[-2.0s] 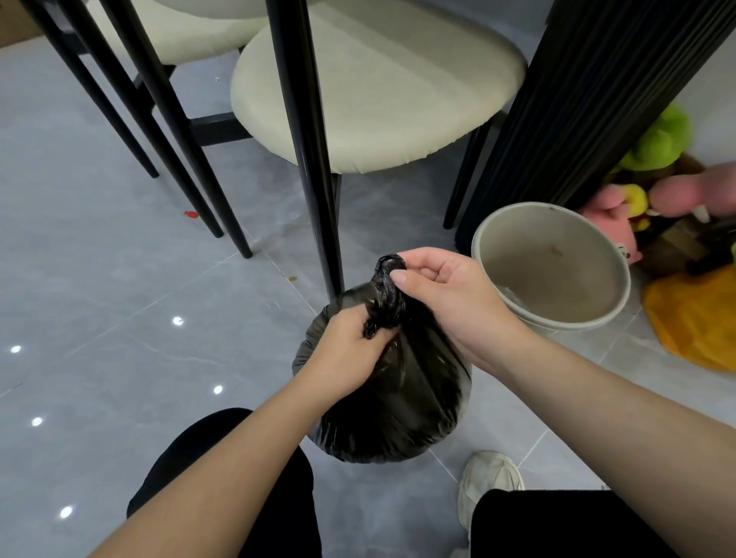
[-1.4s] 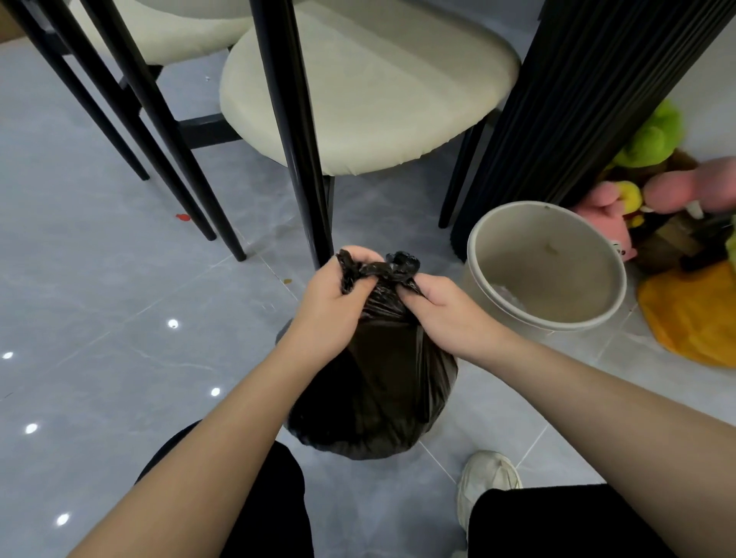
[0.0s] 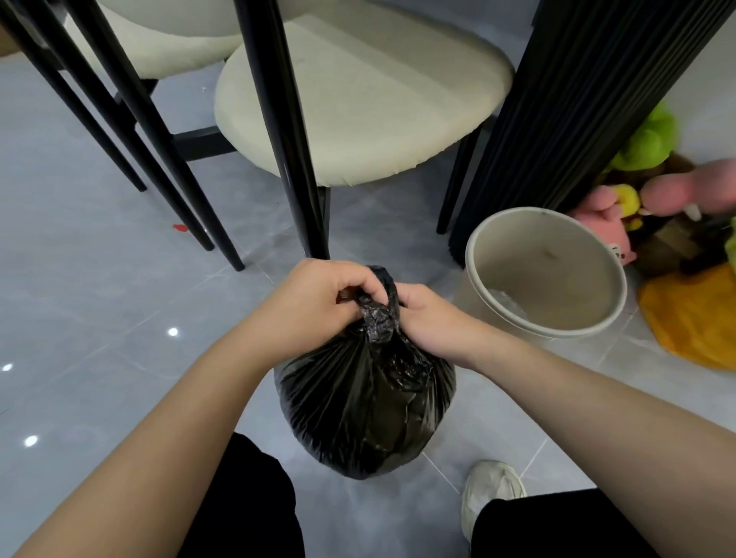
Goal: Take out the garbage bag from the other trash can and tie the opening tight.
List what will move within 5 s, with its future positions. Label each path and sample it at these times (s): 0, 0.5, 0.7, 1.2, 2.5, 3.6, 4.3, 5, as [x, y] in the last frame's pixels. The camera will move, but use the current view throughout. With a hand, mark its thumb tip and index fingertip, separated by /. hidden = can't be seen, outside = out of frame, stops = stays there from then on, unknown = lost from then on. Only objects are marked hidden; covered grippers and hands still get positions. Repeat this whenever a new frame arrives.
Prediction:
black garbage bag: [367, 389] [381, 388] [391, 387] [377, 387] [394, 370] [382, 377] [367, 391] [386, 412]
left hand: [354, 308]/[385, 303] [359, 298]/[340, 278] [375, 341]/[357, 328] [358, 300]/[350, 316] [353, 338]/[341, 336] [380, 375]/[360, 303] [347, 342]/[372, 341] [357, 349]/[368, 314]
right hand: [365, 306]/[354, 311] [357, 274]/[352, 308] [364, 281]/[362, 315] [341, 338]/[372, 350] [423, 333]/[400, 340] [381, 308]/[370, 310] [388, 303]/[391, 324] [393, 312]/[388, 329]

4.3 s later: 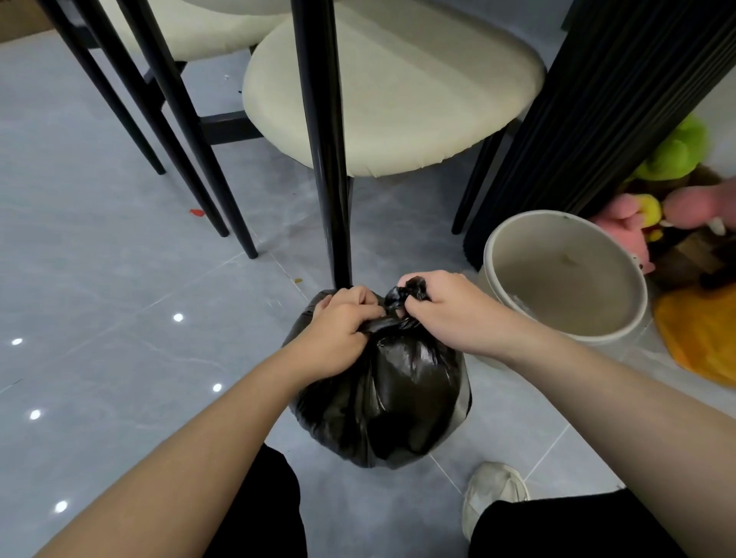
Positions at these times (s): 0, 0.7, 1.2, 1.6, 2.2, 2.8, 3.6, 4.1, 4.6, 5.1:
black garbage bag: [382, 382] [400, 404] [415, 376] [401, 371] [394, 392] [384, 375] [369, 377] [351, 386] [358, 393] [361, 396]
left hand: [363, 333]/[388, 334] [373, 341]/[385, 306] [410, 334]/[411, 311] [407, 312]/[421, 302] [413, 313]/[429, 314] [390, 299]/[410, 286] [378, 302]/[384, 296] [350, 307]/[343, 295] [334, 311]/[338, 323] [328, 380]/[342, 342]
right hand: [409, 295]/[411, 316] [413, 305]/[408, 321] [410, 290]/[397, 298] [417, 273]/[406, 288] [426, 271]/[403, 253] [421, 263]/[399, 266] [362, 306]/[363, 320] [370, 293]/[358, 314] [334, 327]/[340, 342] [341, 347]/[354, 354]

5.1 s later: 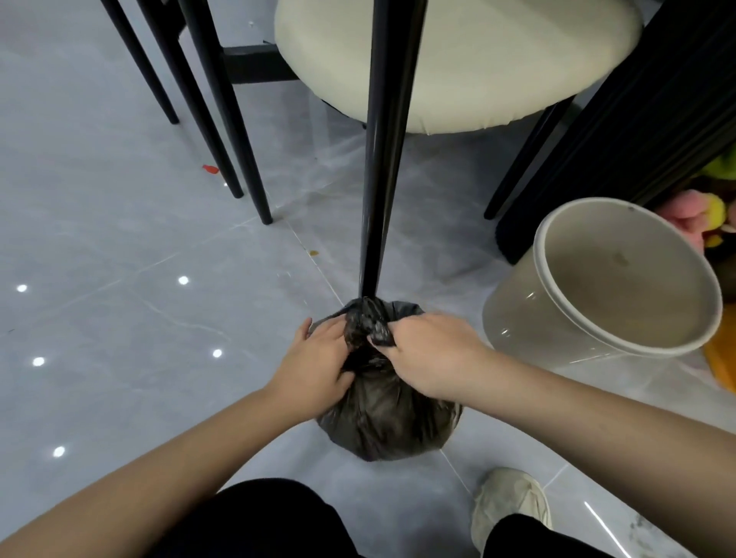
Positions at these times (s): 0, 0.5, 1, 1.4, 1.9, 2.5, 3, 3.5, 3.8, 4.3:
black garbage bag: [384, 389] [374, 391] [349, 400] [344, 391] [341, 405] [334, 401] [327, 424] [337, 414] [316, 404] [326, 387]
left hand: [346, 366]/[365, 325] [357, 395]/[337, 329] [315, 375]/[305, 321] [328, 387]/[319, 324] [290, 371]/[286, 322] [304, 398]/[297, 333] [300, 380]/[303, 335] [298, 360]/[293, 314] [264, 334]/[272, 303] [311, 326]/[302, 336]
right hand: [369, 332]/[381, 341] [347, 301]/[368, 327] [341, 330]/[352, 333] [319, 323]/[334, 327] [305, 334]/[329, 337] [311, 358]/[327, 351] [283, 351]/[309, 350] [285, 343]/[312, 343] [297, 331]/[334, 346] [314, 346]/[332, 347]

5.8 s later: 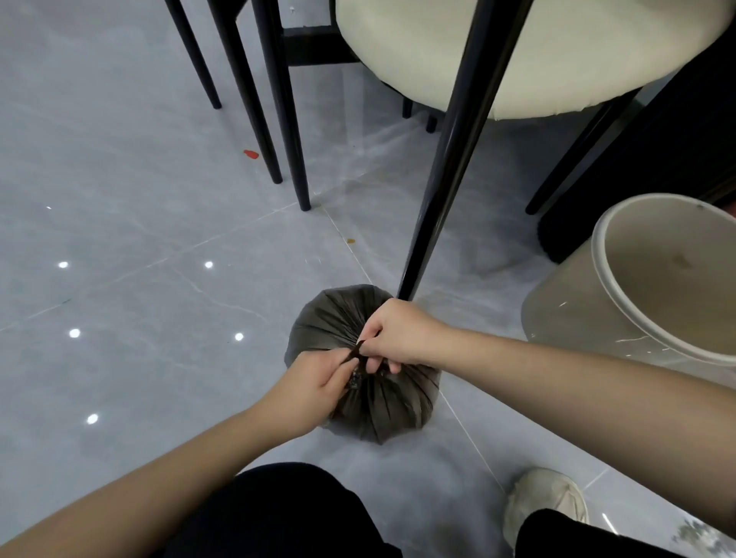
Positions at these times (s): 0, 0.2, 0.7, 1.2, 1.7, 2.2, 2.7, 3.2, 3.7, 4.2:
black garbage bag: [362, 364] [352, 365] [346, 368] [351, 376] [349, 419] [346, 413] [358, 399] [359, 413] [350, 386] [349, 375]
left hand: [355, 358]/[348, 385] [336, 359]/[325, 389] [332, 403]/[312, 418] [325, 324]/[333, 330] [374, 359]/[385, 363] [373, 348]/[383, 365] [357, 353]/[361, 358] [355, 337]/[360, 344] [354, 333]/[360, 336] [351, 321]/[350, 324]
right hand: [364, 345]/[360, 356] [344, 353]/[340, 355] [340, 368]/[328, 363] [349, 365]/[347, 376] [386, 400]/[392, 413] [380, 385]/[387, 402] [370, 375]/[364, 385] [364, 362]/[352, 355] [362, 350]/[352, 342] [359, 337]/[353, 325]

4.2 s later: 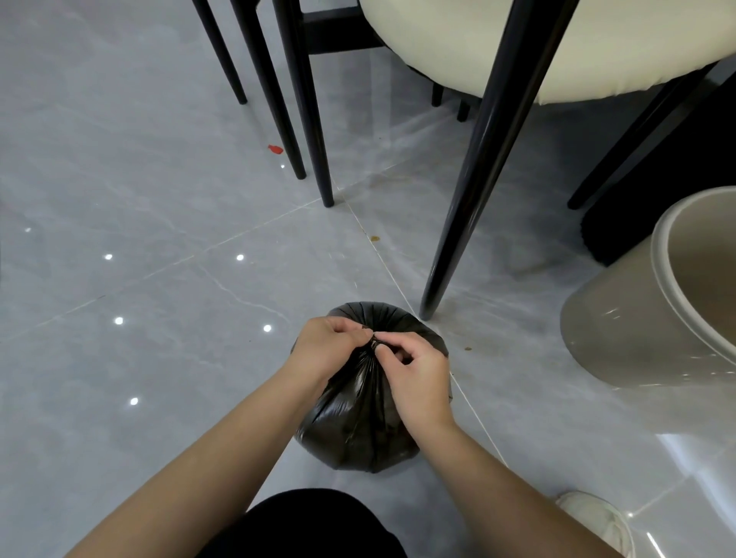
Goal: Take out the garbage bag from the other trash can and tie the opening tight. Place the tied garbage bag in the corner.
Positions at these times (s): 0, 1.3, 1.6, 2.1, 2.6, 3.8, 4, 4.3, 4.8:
black garbage bag: [368, 387] [362, 375] [365, 373] [368, 370] [369, 371] [323, 335] [236, 268] hidden hidden
left hand: [371, 328]/[370, 331] [372, 344]/[374, 353] [374, 364]/[380, 354] [390, 343]/[390, 343] [385, 342]/[386, 345] [294, 304]/[275, 293] [189, 226]/[143, 214] unknown
right hand: [379, 346]/[373, 333] [377, 351]/[375, 349] [386, 352]/[381, 345] [391, 347]/[384, 343] [395, 346]/[391, 346] [311, 304]/[314, 299] [221, 230]/[220, 224] unknown

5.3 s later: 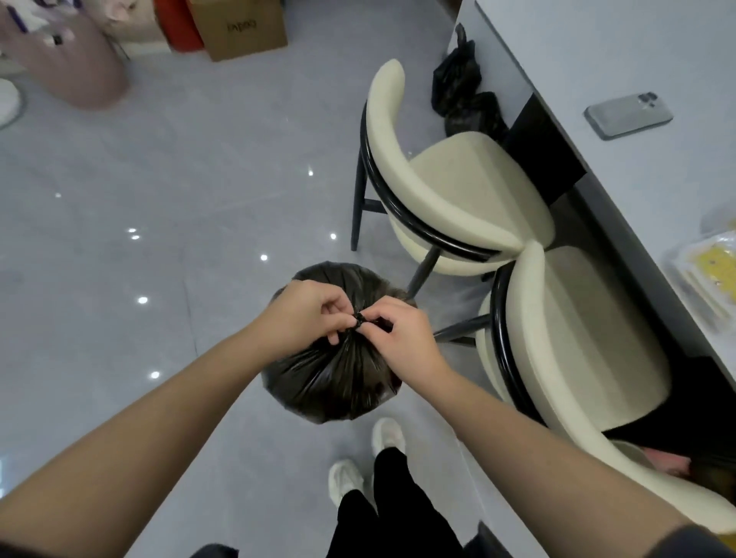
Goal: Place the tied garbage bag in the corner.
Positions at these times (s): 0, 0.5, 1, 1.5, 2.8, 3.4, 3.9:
black garbage bag: [338, 343] [303, 175] [277, 68] outside [434, 44] [433, 93] [434, 95]
left hand: [354, 322]/[349, 323] [303, 156]/[307, 152] [267, 50]/[271, 47] outside [437, 42]/[437, 43] [427, 87]/[432, 91] [431, 87]/[435, 90]
right hand: [359, 323]/[358, 321] [312, 163]/[313, 161] [282, 60]/[281, 59] outside [436, 45]/[435, 49] [438, 90]/[438, 93] [440, 97]/[441, 99]

